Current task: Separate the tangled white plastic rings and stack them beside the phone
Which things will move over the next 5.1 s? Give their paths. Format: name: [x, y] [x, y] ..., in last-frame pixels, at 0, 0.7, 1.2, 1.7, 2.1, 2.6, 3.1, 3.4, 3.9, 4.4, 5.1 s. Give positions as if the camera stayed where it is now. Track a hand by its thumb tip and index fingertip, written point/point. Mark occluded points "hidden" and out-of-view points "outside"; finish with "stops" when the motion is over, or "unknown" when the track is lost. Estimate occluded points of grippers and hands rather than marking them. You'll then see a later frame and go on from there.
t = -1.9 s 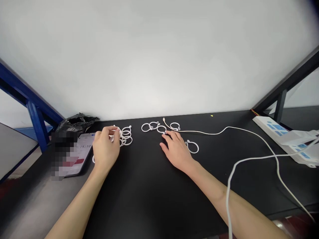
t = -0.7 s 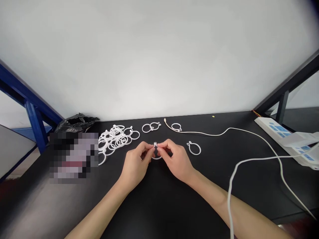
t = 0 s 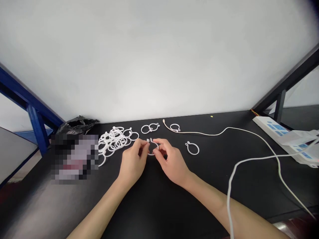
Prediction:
white plastic ring: [152, 148] [152, 153] [114, 136] hidden hidden hidden hidden hidden hidden hidden hidden
white plastic ring: [193, 149] [193, 149] [191, 155] [189, 162] [175, 158] [163, 144] [164, 148] [158, 147] [117, 135] hidden hidden
white plastic ring: [175, 127] [175, 127] [175, 127] [175, 127] [175, 127] [175, 127] [175, 127] [175, 127] [174, 130] [161, 152] [156, 146]
left hand: [148, 146]/[148, 149] [150, 150]/[148, 154] [116, 134]/[112, 131] [171, 161]/[168, 163] [166, 155]/[167, 159] [157, 143]/[156, 145] [159, 147]/[159, 151] [154, 146]/[154, 148] [119, 134]/[116, 132] [158, 149]/[159, 146] [152, 146]/[152, 146]
right hand: [157, 150]/[153, 144] [155, 150]/[151, 149] [183, 143]/[184, 141] [180, 138]/[182, 144] [175, 136]/[175, 141] [165, 143]/[165, 143] [166, 145]/[164, 148] [165, 143]/[161, 144] [178, 134]/[177, 134] [165, 145]/[162, 150] [161, 148]/[158, 142]

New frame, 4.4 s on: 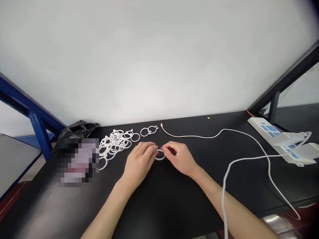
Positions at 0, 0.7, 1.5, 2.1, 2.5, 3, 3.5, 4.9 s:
white plastic ring: [159, 155] [155, 149] [156, 151] [115, 140] hidden hidden hidden hidden
white plastic ring: [145, 132] [145, 132] [145, 132] [145, 131] [150, 152] [154, 148] [155, 152] [125, 128]
white plastic ring: [152, 129] [152, 129] [152, 129] [152, 129] [152, 129] [152, 129] [152, 129] [152, 149]
left hand: [157, 152]/[158, 149] [151, 149]/[152, 149] [154, 148]/[154, 150] [118, 136]/[117, 135] [147, 146]/[150, 140] [149, 146]/[149, 148] [152, 150]/[152, 154] [150, 147]/[152, 145]
right hand: [163, 148]/[161, 152] [160, 150]/[157, 145] [160, 149]/[156, 147] [151, 135]/[148, 132] [158, 149]/[155, 148] [157, 150]/[158, 147] [159, 150]/[157, 151] [156, 157]/[151, 157]

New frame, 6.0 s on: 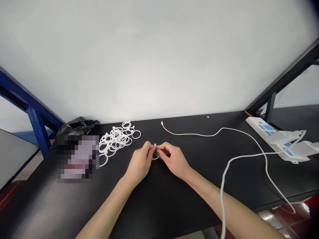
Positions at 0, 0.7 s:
white plastic ring: [155, 152] [115, 136]
left hand: [154, 148]/[153, 154] [121, 134]/[113, 132]

